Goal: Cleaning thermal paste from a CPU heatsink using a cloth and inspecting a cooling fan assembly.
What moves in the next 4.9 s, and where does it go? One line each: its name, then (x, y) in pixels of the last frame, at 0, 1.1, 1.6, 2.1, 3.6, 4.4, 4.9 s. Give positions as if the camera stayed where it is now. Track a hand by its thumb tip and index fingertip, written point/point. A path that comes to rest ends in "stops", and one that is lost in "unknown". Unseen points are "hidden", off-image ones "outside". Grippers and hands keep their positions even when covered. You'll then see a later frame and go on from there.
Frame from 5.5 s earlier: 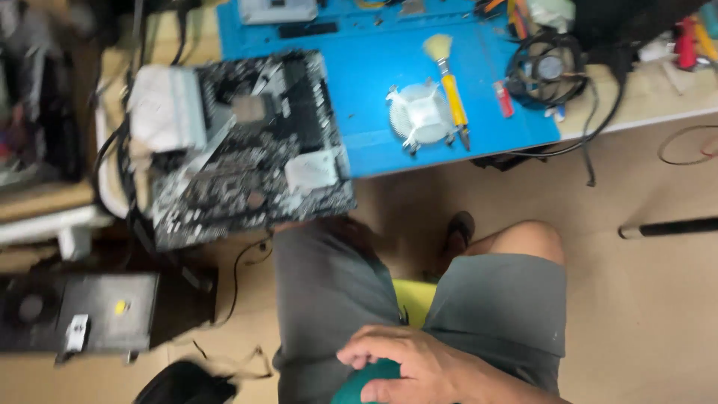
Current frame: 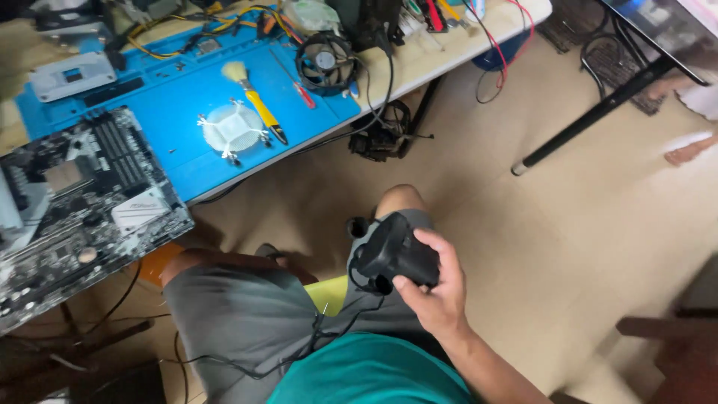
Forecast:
black electric air blower: (395, 251) (369, 248) (368, 247) (380, 241) hidden (356, 248) (349, 237)
round aluminum CPU heatsink: (233, 128) (233, 128) (233, 128) (233, 128) (287, 191) (305, 221) (299, 218)
right hand: (399, 277)/(416, 235) (407, 253)/(374, 226) (406, 255)/(354, 248) (413, 250)/(363, 242) unknown

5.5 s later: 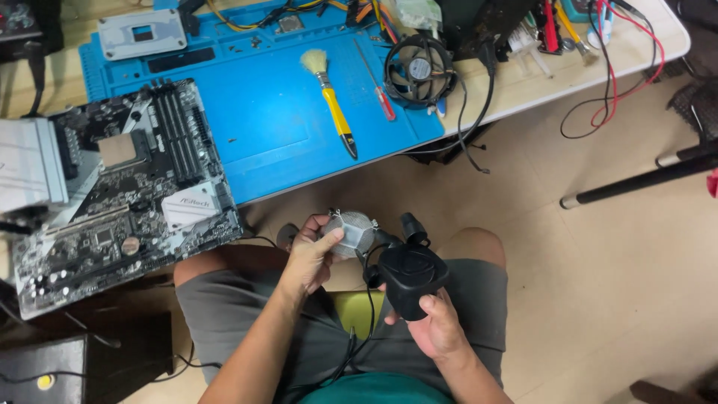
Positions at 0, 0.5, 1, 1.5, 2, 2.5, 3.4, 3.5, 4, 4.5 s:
black electric air blower: (412, 278) (394, 296) (401, 306) (432, 289) (425, 285) (421, 283) (410, 287) (414, 284) (419, 286) (423, 283)
round aluminum CPU heatsink: (351, 233) (357, 223) (367, 236) (388, 237) (386, 232) (389, 224) (386, 228) (387, 227) (389, 226) (394, 226)
left hand: (339, 229)/(329, 222) (349, 224)/(340, 220) (356, 232)/(352, 223) (373, 230)/(366, 229) (376, 230)/(366, 221) (382, 229)/(370, 227) (377, 228)/(379, 235) (378, 227)/(384, 233) (382, 225)/(387, 231) (387, 230)/(377, 226)
right hand: (418, 297)/(396, 266) (400, 314)/(386, 290) (407, 328)/(395, 307) (441, 304)/(424, 281) (431, 300)/(419, 279) (425, 302)/(416, 276) (417, 305)/(411, 280) (418, 304)/(411, 279) (425, 303)/(411, 280) (427, 300)/(415, 275)

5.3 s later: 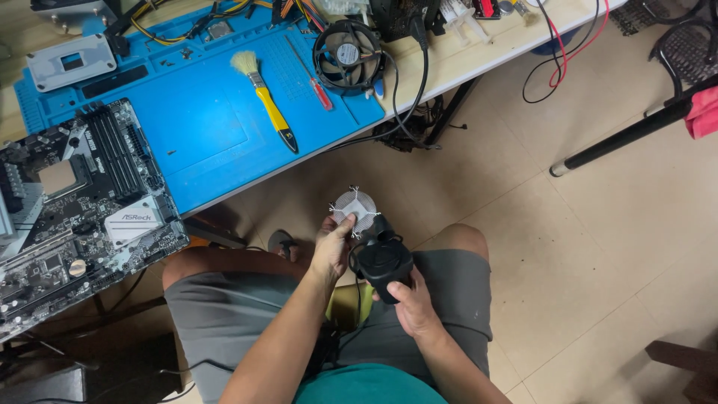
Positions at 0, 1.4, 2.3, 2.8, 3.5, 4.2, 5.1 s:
black electric air blower: (385, 265) (387, 266) (383, 280) (376, 283) (377, 273) stops
round aluminum CPU heatsink: (355, 211) (356, 225) (341, 223) (342, 226) (346, 235) (350, 229) (344, 223)
left hand: (352, 215)/(346, 212) (350, 224)/(353, 225) (337, 209)/(339, 213) (335, 208)/(363, 213) (341, 220)/(353, 228) (348, 217)/(370, 209) (331, 200)/(359, 209)
right hand: (388, 281)/(378, 263) (390, 283)/(376, 266) (390, 297)/(374, 278) (384, 306)/(371, 287) (385, 290)/(364, 274) stops

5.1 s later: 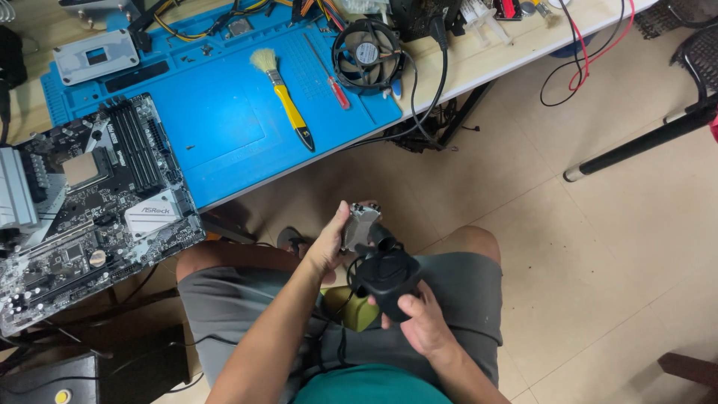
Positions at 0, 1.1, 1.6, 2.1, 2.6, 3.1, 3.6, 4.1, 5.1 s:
black electric air blower: (389, 281) (394, 271) (406, 269) (404, 266) (392, 276) (382, 286) (386, 282) (393, 283) (404, 274)
round aluminum CPU heatsink: (359, 227) (356, 238) (350, 235) (341, 230) (340, 225) (346, 229) (347, 228) (346, 226) (355, 234)
left hand: (348, 203)/(374, 212) (358, 214)/(381, 218) (338, 199)/(372, 209) (322, 197)/(356, 206) (319, 199)/(360, 204) (331, 201)/(358, 212) (333, 200)/(353, 209) (321, 199)/(369, 210) (352, 220)/(353, 213)
right hand: (398, 298)/(378, 283) (403, 290)/(383, 270) (415, 286)/(393, 263) (415, 284)/(390, 258) (405, 289)/(380, 269) (396, 302)/(371, 282) (398, 299)/(376, 281) (414, 295)/(384, 278) (425, 289)/(392, 267)

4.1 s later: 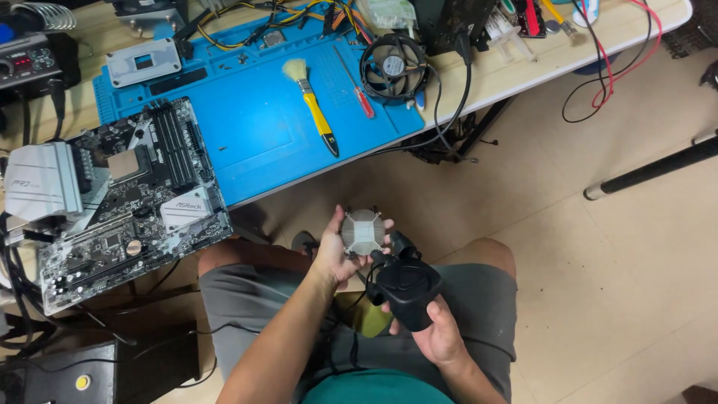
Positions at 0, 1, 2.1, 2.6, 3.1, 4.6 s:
black electric air blower: (407, 290) (420, 281) (415, 287) (419, 287) (435, 293) (433, 294)
round aluminum CPU heatsink: (362, 231) (371, 239) (380, 231) (379, 231) (354, 237) (272, 154)
left hand: (340, 204)/(386, 217) (369, 226)/(370, 219) (376, 239)/(383, 226) (368, 222)/(367, 215) (339, 225)/(342, 219) (280, 186)/(280, 164)
right hand: (429, 303)/(399, 285) (440, 296)/(408, 274) (437, 301)/(405, 273) (436, 301)/(409, 276) (446, 316)/(424, 280) (437, 311)/(423, 280)

